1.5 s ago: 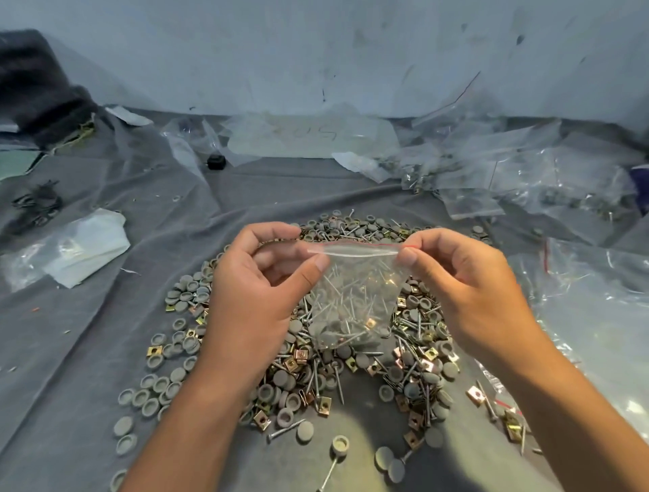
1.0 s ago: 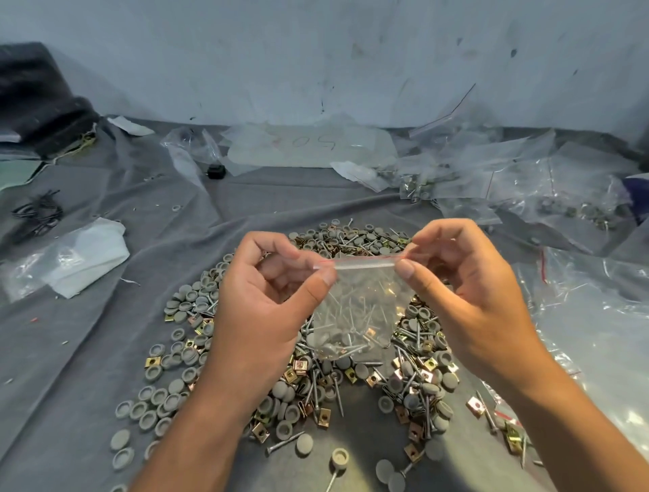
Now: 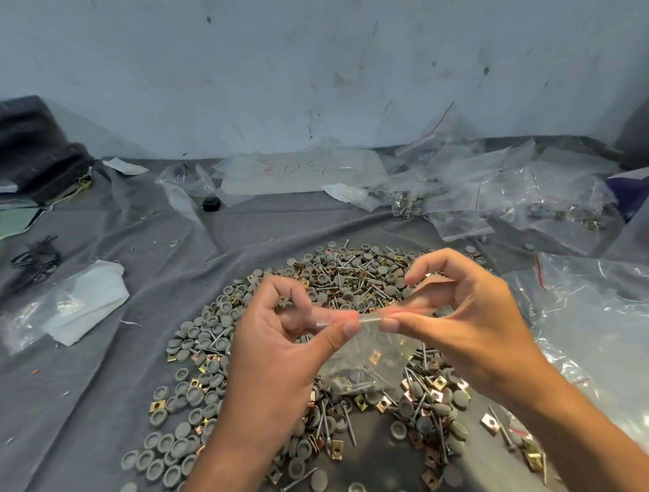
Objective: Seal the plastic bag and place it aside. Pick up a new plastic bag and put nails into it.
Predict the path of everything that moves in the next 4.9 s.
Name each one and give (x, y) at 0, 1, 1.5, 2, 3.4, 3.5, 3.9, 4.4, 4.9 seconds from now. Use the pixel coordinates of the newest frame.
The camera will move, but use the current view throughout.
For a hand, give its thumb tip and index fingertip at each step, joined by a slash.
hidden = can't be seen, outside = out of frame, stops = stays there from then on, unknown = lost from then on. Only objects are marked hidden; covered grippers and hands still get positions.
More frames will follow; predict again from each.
clear zip bag: (363, 353) (496, 135) (504, 158) (504, 158) hidden hidden hidden hidden hidden
clear zip bag: hidden hidden (608, 382) (399, 357) (340, 305) (334, 296) (337, 310) (356, 329) (284, 279)
left hand: (351, 322)/(317, 308) (325, 304)/(310, 273) (320, 303)/(313, 275) (367, 326)/(363, 314) (282, 306)/(292, 299) (269, 302)/(280, 288) (349, 358)/(348, 319) (374, 364)/(364, 311) (308, 322)/(290, 275)
right hand: (382, 329)/(401, 279) (505, 123)/(513, 112) (614, 369)/(615, 366) (407, 295)/(387, 308) (401, 433)/(385, 394) (404, 429)/(386, 398) (397, 353)/(386, 321) (375, 330)/(381, 319) (390, 442)/(379, 402)

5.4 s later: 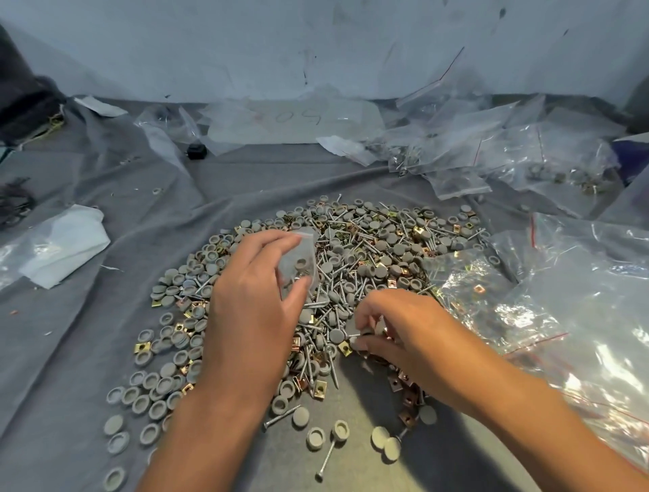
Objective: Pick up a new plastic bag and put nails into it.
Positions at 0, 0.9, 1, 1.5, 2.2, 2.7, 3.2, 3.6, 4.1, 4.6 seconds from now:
clear zip bag: (298, 262) (310, 270) (308, 268) (333, 272) (334, 272) (318, 260) (314, 269) (314, 269) (296, 264) (321, 276)
grey plastic cap: (340, 430) (340, 430) (340, 430) (340, 430) (340, 430) (340, 430) (335, 415) (339, 378) (345, 332) (351, 284)
grey plastic cap: (315, 437) (315, 437) (315, 437) (315, 437) (315, 437) (315, 437) (315, 437) (314, 432) (312, 425) (340, 282)
left hand: (309, 286)/(295, 238) (312, 289)/(306, 234) (307, 287)/(305, 231) (340, 314)/(334, 252) (341, 305)/(336, 245) (321, 303)/(327, 243) (312, 292)/(313, 243) (312, 290)/(314, 242) (306, 284)/(295, 230) (331, 311)/(332, 247)
right hand: (352, 343)/(354, 330) (363, 335)/(359, 327) (369, 333)/(362, 325) (353, 283)/(354, 269) (358, 288)/(343, 277) (357, 326)/(336, 285) (317, 440)/(309, 406) (306, 447)/(306, 434) (296, 419)/(290, 407) (340, 292)/(352, 280)

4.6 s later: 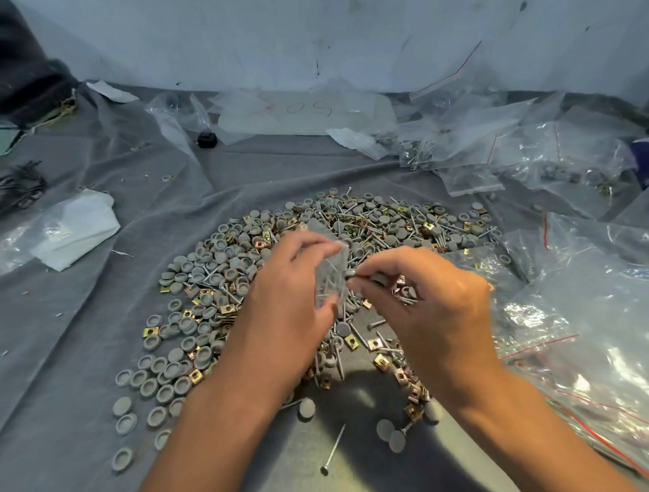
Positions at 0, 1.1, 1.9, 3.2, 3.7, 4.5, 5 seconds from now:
clear zip bag: (330, 269) (328, 269) (285, 239) (318, 262) (330, 271) (329, 270) (325, 269)
grey plastic cap: (396, 440) (393, 419) hidden hidden hidden hidden hidden
steel nails: hidden hidden hidden (367, 255) (351, 257) hidden hidden
left hand: (340, 302)/(343, 239) (339, 297)/(336, 236) (302, 259)/(280, 204) (331, 290)/(326, 229) (348, 300)/(342, 235) (343, 292)/(341, 236) (337, 293)/(331, 232)
right hand: (351, 283)/(363, 272) (373, 419)/(366, 383) (324, 365)/(343, 344) (354, 267)/(370, 263) (346, 263)/(350, 253) (339, 274)/(344, 265) (367, 317)/(360, 313)

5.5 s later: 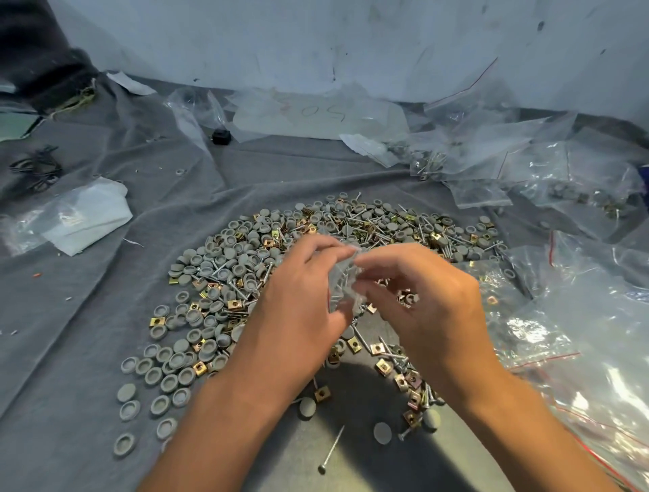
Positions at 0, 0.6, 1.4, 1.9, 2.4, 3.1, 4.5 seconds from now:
clear zip bag: (344, 279) (340, 274) (343, 274) (345, 277) (336, 272) (330, 268) (339, 275)
square brass nut: (322, 394) (322, 394) (322, 394) (322, 394) (322, 394) hidden (356, 280)
steel nail: hidden hidden (393, 292) (365, 272) hidden hidden hidden
left hand: (353, 305)/(355, 245) (349, 300)/(349, 242) (353, 300)/(353, 240) (352, 303)/(356, 246) (347, 297)/(343, 235) (338, 286)/(337, 230) (347, 298)/(349, 242)
right hand: (360, 280)/(362, 264) (354, 327)/(353, 313) (378, 292)/(392, 299) (356, 278)/(362, 265) (362, 351)/(362, 336) (314, 369)/(301, 361) (360, 285)/(358, 266)

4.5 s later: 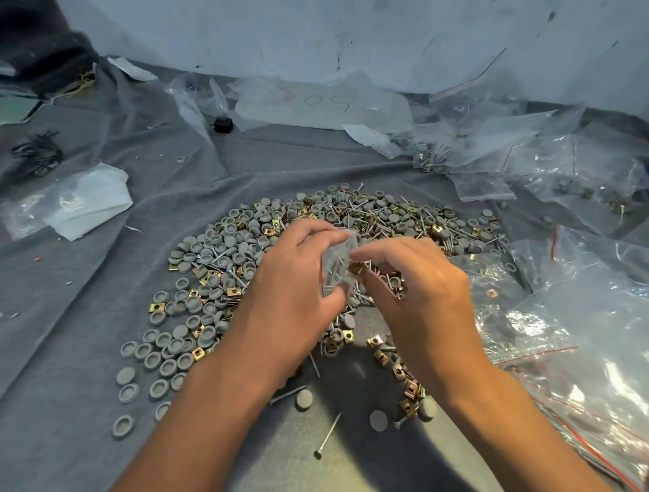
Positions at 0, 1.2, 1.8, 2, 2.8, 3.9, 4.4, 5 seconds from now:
right hand: (360, 274)/(358, 255) (347, 318)/(360, 300) (329, 344)/(343, 327) (323, 348)/(334, 333) (366, 277)/(362, 261) (305, 374)/(301, 354) (365, 272)/(365, 261) (371, 364)/(381, 343)

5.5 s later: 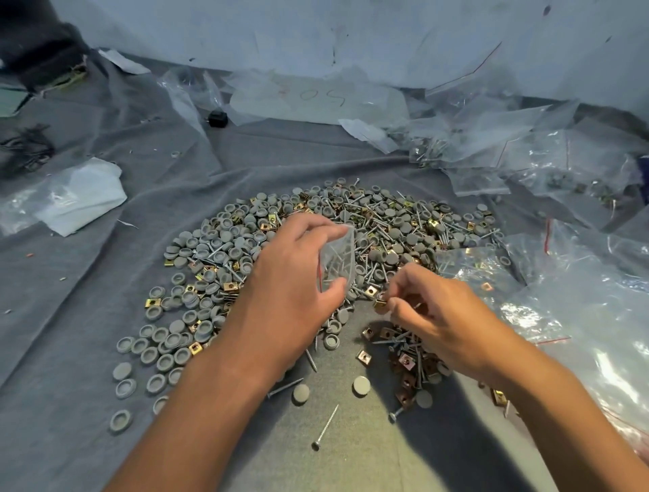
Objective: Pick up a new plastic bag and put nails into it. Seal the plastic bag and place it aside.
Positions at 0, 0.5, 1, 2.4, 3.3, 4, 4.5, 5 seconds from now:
clear zip bag: (337, 259) (342, 261) (376, 279) (367, 280) (492, 151) stops
clear zip bag: (499, 296) (499, 296) (499, 296) (499, 296) (499, 296) (489, 267) (361, 230) (341, 214)
left hand: (344, 282)/(346, 224) (349, 284)/(354, 227) (372, 265)/(368, 197) (348, 235)/(357, 201) (311, 211)/(321, 201) (369, 242)/(371, 240) (351, 241)/(359, 251) (330, 228)/(317, 235)
right hand: (384, 303)/(387, 306) (372, 269)/(366, 249) (406, 242)/(410, 237) (403, 248)/(415, 207) (557, 271)/(579, 241) (516, 272)/(510, 271) (391, 251)/(397, 261) (362, 337)/(361, 323)

